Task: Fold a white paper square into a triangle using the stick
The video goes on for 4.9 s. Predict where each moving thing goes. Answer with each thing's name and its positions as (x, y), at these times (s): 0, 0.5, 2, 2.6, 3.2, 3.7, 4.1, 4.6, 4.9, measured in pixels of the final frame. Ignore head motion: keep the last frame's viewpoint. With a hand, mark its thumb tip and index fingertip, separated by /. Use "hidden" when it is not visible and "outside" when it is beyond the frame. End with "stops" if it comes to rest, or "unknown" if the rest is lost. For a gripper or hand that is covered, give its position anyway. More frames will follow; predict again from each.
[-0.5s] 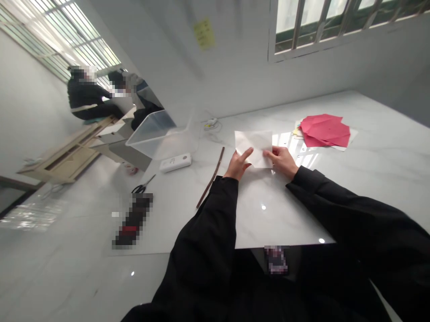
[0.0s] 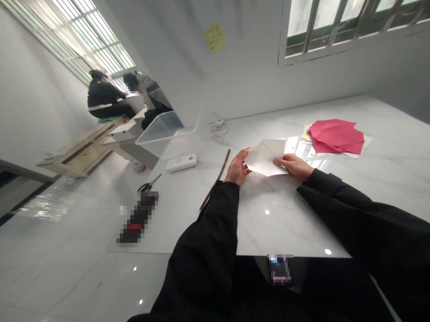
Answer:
white paper sheet: (266, 157) (264, 158) (270, 164) (270, 167) (271, 168) (277, 158) (277, 154) (272, 155) (271, 156)
left hand: (247, 150)/(251, 150) (254, 157)/(249, 152) (268, 164)/(264, 158) (269, 166)/(265, 159) (260, 156)/(255, 159) (273, 168)/(267, 161) (275, 169)/(268, 169) (275, 169)/(256, 147) (272, 167)/(266, 160)
right hand: (272, 163)/(272, 166) (283, 149)/(280, 157) (272, 161)/(269, 163) (269, 167)/(268, 168) (268, 168)/(269, 169) (274, 157)/(273, 159) (274, 157)/(273, 159) (270, 162)/(270, 164) (270, 160)/(271, 167)

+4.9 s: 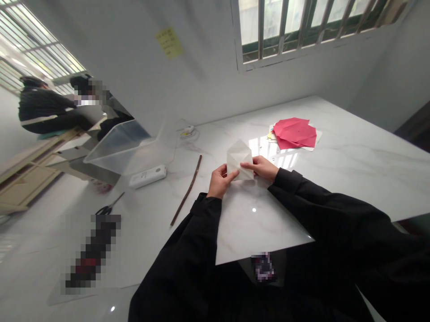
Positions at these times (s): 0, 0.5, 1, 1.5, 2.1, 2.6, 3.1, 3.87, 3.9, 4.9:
white paper sheet: (240, 160) (234, 157) (232, 159) (232, 156) (224, 153) (223, 153) (225, 152) (224, 154) (224, 154) (224, 159)
left hand: (241, 171)/(237, 164) (236, 169)/(229, 159) (237, 169)/(231, 160) (235, 169)/(221, 154) (232, 166)/(228, 165) (230, 165)/(226, 163) (230, 165)/(226, 158) (200, 155)/(223, 153) (200, 155)/(223, 154) (219, 158)/(222, 162)

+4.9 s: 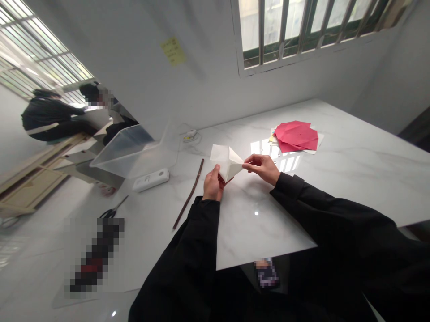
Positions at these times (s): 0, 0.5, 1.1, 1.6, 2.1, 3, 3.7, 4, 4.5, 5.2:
white paper sheet: (226, 162) (229, 160) (242, 165) (247, 158) (245, 160) (230, 157) (243, 155) (244, 158) (241, 173) (239, 175)
left hand: (221, 162)/(224, 165) (229, 165)/(231, 166) (234, 169)/(234, 166) (241, 175)/(237, 172) (243, 175)/(233, 162) (234, 169)/(230, 166) (237, 169)/(231, 176) (239, 173)/(233, 175) (232, 170)/(227, 166) (231, 167)/(230, 163)
right hand: (240, 167)/(245, 166) (241, 165)/(238, 167) (240, 168)/(241, 167) (245, 162)/(246, 164) (242, 166)/(243, 167) (239, 171)/(245, 177) (243, 163)/(243, 164) (243, 164)/(243, 166) (241, 179)/(242, 179) (240, 181)/(242, 180)

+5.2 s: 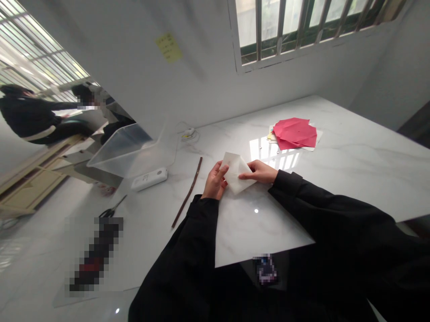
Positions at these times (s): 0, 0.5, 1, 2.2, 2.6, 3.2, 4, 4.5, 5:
left hand: (229, 165)/(228, 162) (226, 164)/(226, 160) (229, 167)/(225, 162) (233, 171)/(220, 157) (235, 171)/(232, 165) (236, 174)/(227, 157) (236, 171)/(231, 162) stops
right hand: (238, 179)/(240, 178) (239, 176)/(239, 176) (239, 175)/(239, 175) (240, 165)/(248, 161) (240, 164)/(246, 160) (241, 158)/(239, 165) (239, 172)/(239, 171) stops

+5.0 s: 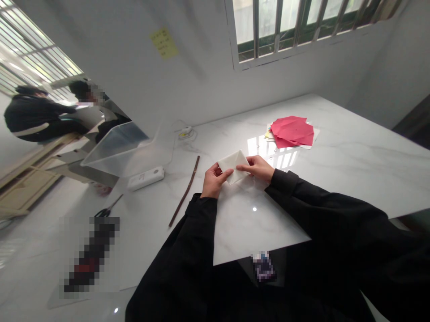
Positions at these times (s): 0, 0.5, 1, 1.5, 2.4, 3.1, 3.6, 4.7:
right hand: (235, 168)/(237, 169) (235, 170)/(235, 171) (260, 155)/(263, 150) (274, 160)/(270, 160) (250, 153)/(251, 155) (247, 151)/(248, 153) (235, 163)/(237, 162) (233, 171)/(233, 171)

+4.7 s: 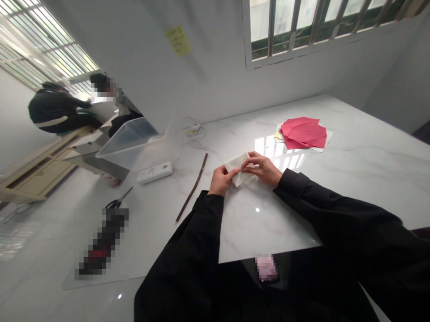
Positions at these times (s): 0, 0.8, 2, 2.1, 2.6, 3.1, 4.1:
white paper sheet: (239, 168) (238, 167) (232, 163) (231, 162) (232, 163) stops
left hand: (241, 168)/(238, 165) (242, 168)/(240, 164) (233, 164)/(228, 163) stops
right hand: (241, 169)/(241, 170) (242, 168)/(242, 169) (262, 158)/(259, 159) (263, 157)/(260, 157) (257, 159)/(255, 156) (254, 158)/(252, 159) (248, 161)/(245, 162)

